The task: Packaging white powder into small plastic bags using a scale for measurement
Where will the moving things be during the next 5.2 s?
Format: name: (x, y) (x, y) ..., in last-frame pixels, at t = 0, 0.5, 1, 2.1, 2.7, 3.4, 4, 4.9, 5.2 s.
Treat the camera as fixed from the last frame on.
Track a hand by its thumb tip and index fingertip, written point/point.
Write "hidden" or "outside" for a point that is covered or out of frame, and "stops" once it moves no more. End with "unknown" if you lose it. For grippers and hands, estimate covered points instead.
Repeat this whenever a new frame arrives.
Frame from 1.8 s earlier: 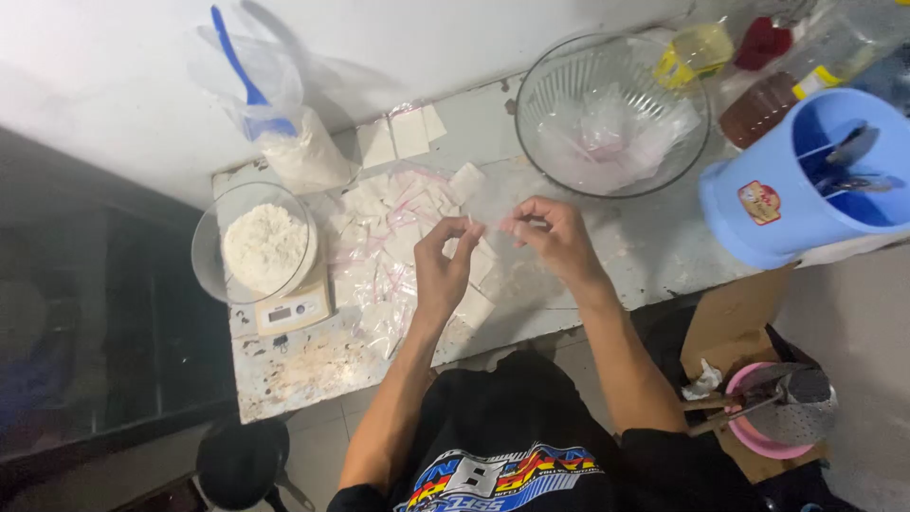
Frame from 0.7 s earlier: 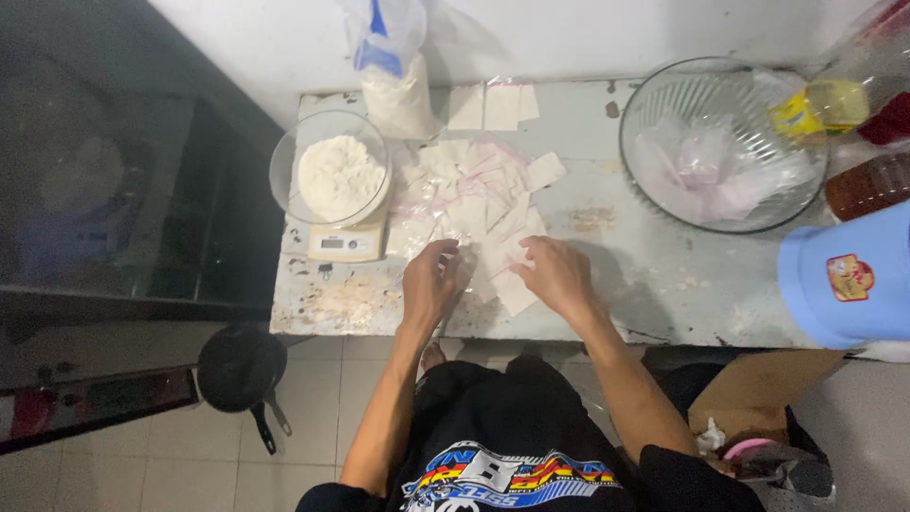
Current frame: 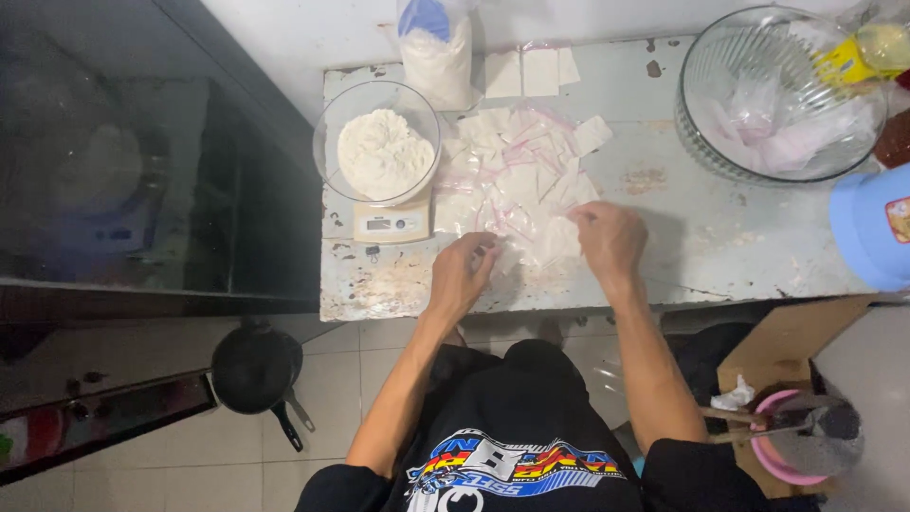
small clear zip bag: (560, 236) (532, 213) (581, 179) (548, 178) (480, 174) (450, 159) (350, 128) (361, 127) (356, 133)
left hand: (499, 249)/(496, 243) (524, 215)/(519, 191) (569, 178)/(559, 167) (545, 186)/(537, 191) (492, 180)/(462, 141) (463, 170)/(447, 138) (297, 144)/(328, 129) (280, 109)/(366, 100) (256, 112)/(353, 97)
right hand: (579, 218)/(573, 215) (555, 204)/(549, 194) (595, 188)/(589, 176) (551, 162)/(558, 161) (488, 168)/(485, 162) (457, 153)/(456, 156) (385, 125)/(384, 116) (392, 122)/(382, 109) (392, 142)/(380, 127)

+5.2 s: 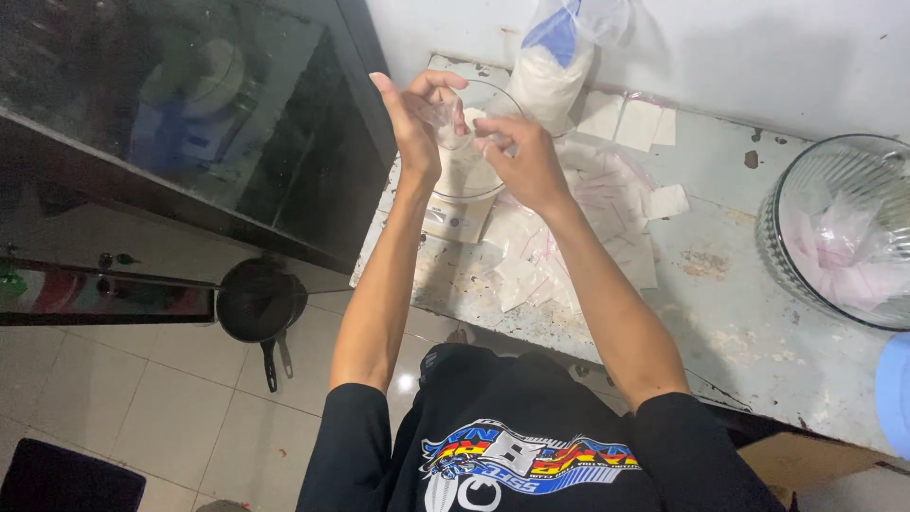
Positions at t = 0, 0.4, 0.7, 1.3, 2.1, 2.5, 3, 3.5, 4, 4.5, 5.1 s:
small clear zip bag: (455, 125) (458, 126) (467, 102) (474, 134) (476, 113) (516, 132) (655, 228) outside outside hidden hidden
left hand: (376, 77)/(465, 92) (387, 79)/(452, 71) (422, 125)/(427, 103) (455, 135)/(459, 128) (462, 137)/(465, 133) (502, 149)/(502, 151) (642, 205)/(646, 200) (704, 246)/(703, 242) (667, 241)/(667, 243) (603, 257)/(594, 243) (573, 277)/(571, 266)
right hand: (480, 143)/(473, 125) (482, 144)/(473, 145) (492, 128)/(488, 127) (490, 126)/(487, 123) (487, 141)/(489, 132) (527, 152)/(530, 147) (672, 250)/(670, 244) outside/(909, 240) outside (609, 279)/(611, 261) (594, 276)/(591, 266)

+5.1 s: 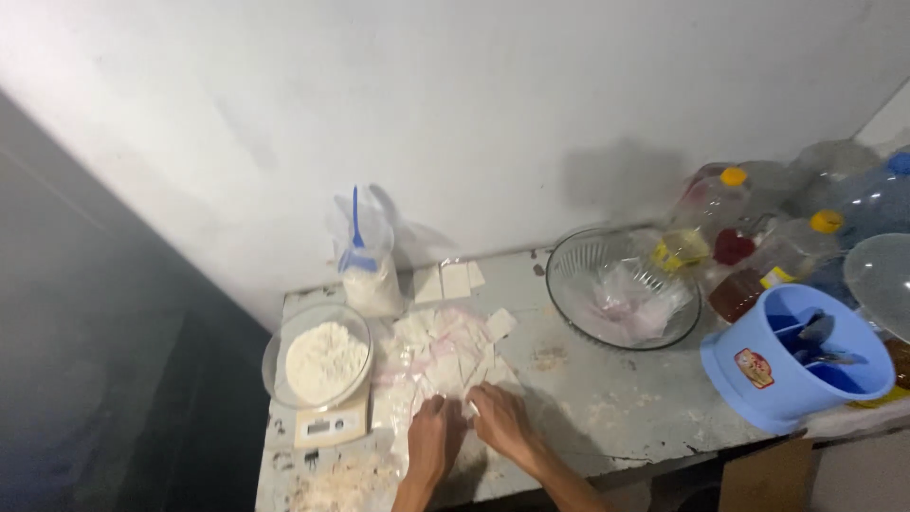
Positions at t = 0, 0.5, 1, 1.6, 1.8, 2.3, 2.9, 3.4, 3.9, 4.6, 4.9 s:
small clear zip bag: hidden (455, 404) (454, 381) (470, 375) (456, 370) (451, 386) (449, 368) stops
left hand: (462, 422)/(455, 414) (447, 417)/(450, 397) (464, 386)/(460, 373) (462, 373)/(457, 369) (456, 371)/(448, 355) (451, 377)/(452, 379) (449, 365)/(440, 359) (453, 362)/(456, 363) (447, 365)/(453, 363) (447, 365)/(446, 374) (444, 372)/(440, 380)
right hand: (478, 412)/(471, 405) (464, 386)/(467, 396) (460, 372)/(462, 369) (489, 370)/(485, 369) (474, 378)/(483, 383) (454, 389)/(463, 388) (465, 376)/(466, 381) (458, 376)/(456, 370) (454, 376)/(451, 367) (453, 372)/(451, 367) (454, 368)/(454, 364)

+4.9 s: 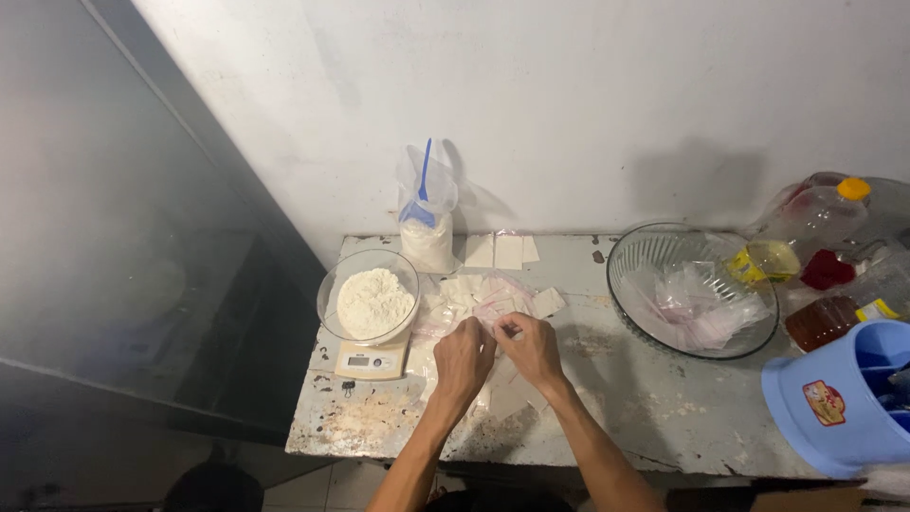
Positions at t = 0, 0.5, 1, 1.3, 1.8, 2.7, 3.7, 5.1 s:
small clear zip bag: (489, 337) (496, 325) (489, 330) (492, 331) (476, 318) (352, 286) (351, 281) (355, 288)
left hand: (484, 334)/(478, 341) (505, 339)/(495, 297) (499, 336)/(495, 309) (501, 341)/(497, 313) (462, 322)/(462, 317) (283, 280)/(330, 261) (278, 304)/(288, 274) (319, 312)/(335, 284)
right hand: (494, 333)/(495, 329) (501, 324)/(503, 321) (498, 329)/(494, 328) (502, 328)/(500, 339) (494, 319)/(495, 311) (381, 301)/(372, 289) (367, 288)/(365, 283) (377, 294)/(375, 289)

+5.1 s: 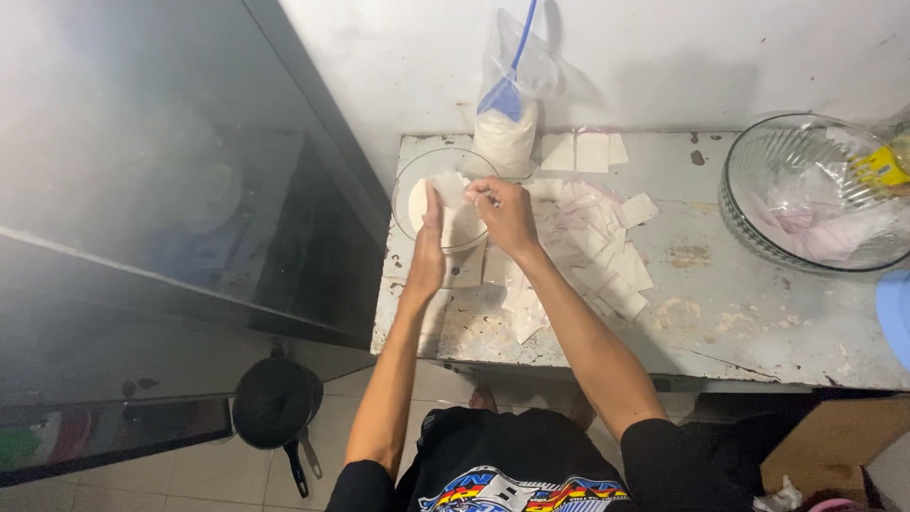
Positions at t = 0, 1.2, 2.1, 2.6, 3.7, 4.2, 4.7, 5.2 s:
small clear zip bag: (451, 188) (532, 193) (834, 194) hidden hidden hidden hidden hidden
left hand: (422, 213)/(429, 183) (524, 213)/(526, 211) (734, 248)/(723, 234) (602, 284)/(598, 268) (581, 261)/(576, 263) (589, 254)/(576, 242) (601, 244)/(597, 249) (578, 243)/(578, 246)
right hand: (471, 195)/(467, 190) (547, 208)/(548, 202) (862, 198)/(849, 202) (835, 182)/(828, 177) (601, 248)/(590, 250) (601, 259)/(595, 251) (596, 261)/(593, 254) (582, 252)/(580, 250)

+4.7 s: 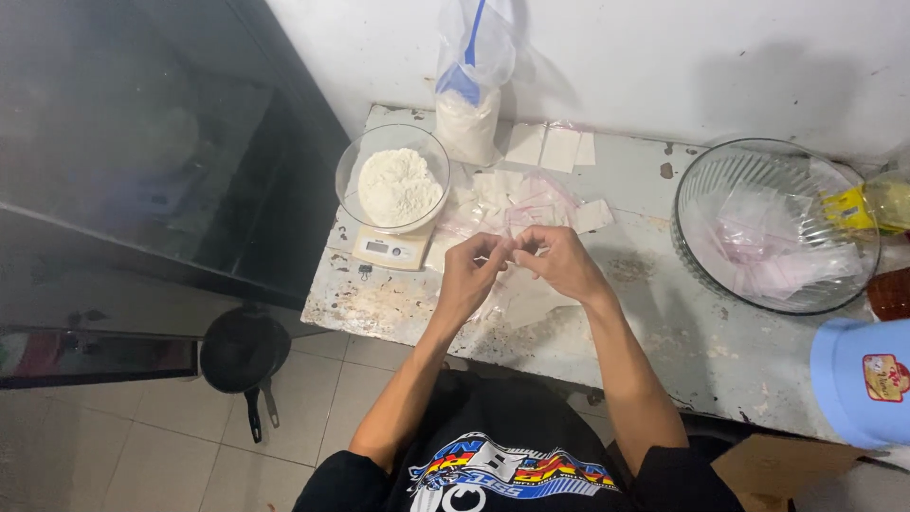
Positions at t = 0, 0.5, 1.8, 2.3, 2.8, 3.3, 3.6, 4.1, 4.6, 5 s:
small clear zip bag: (509, 257) (499, 260) (507, 250) (504, 262) (500, 267) (424, 211) (361, 195) (334, 166) (348, 161) (365, 143)
left hand: (514, 244)/(513, 248) (497, 239)/(500, 241) (516, 264)/(506, 214) (521, 269)/(503, 232) (517, 276)/(508, 250) (401, 246)/(443, 231) (303, 194)/(345, 162) (232, 140)/(312, 134) (278, 109)/(364, 143) (314, 145)/(322, 120)
right hand: (514, 259)/(512, 252) (502, 248)/(501, 246) (520, 244)/(517, 239) (522, 258)/(516, 253) (514, 261)/(513, 257) (448, 210)/(444, 198) (380, 196)/(375, 188) (380, 171)/(372, 161) (371, 173)/(365, 178) (384, 163)/(383, 161)

